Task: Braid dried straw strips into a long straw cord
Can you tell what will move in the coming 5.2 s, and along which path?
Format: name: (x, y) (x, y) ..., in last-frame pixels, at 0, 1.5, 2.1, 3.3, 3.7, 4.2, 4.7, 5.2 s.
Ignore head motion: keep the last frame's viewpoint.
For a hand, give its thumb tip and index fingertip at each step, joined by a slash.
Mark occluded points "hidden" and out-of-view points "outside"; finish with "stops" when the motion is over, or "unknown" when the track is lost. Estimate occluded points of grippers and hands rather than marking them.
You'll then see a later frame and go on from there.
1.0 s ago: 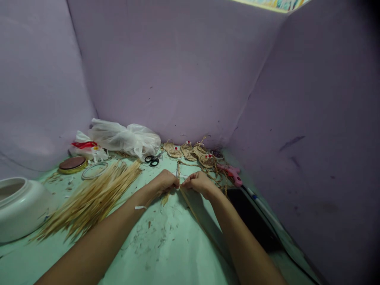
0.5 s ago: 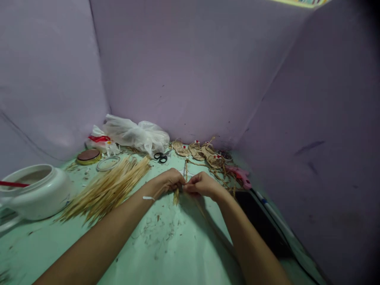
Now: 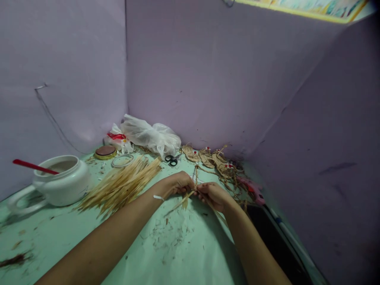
right hand: (196, 189)/(195, 191) (199, 192)/(197, 194) (195, 196)/(194, 199) (199, 195)/(199, 195) (198, 194)/(197, 194) (200, 197)/(198, 196) (197, 198)/(195, 199) (203, 191)/(201, 193)

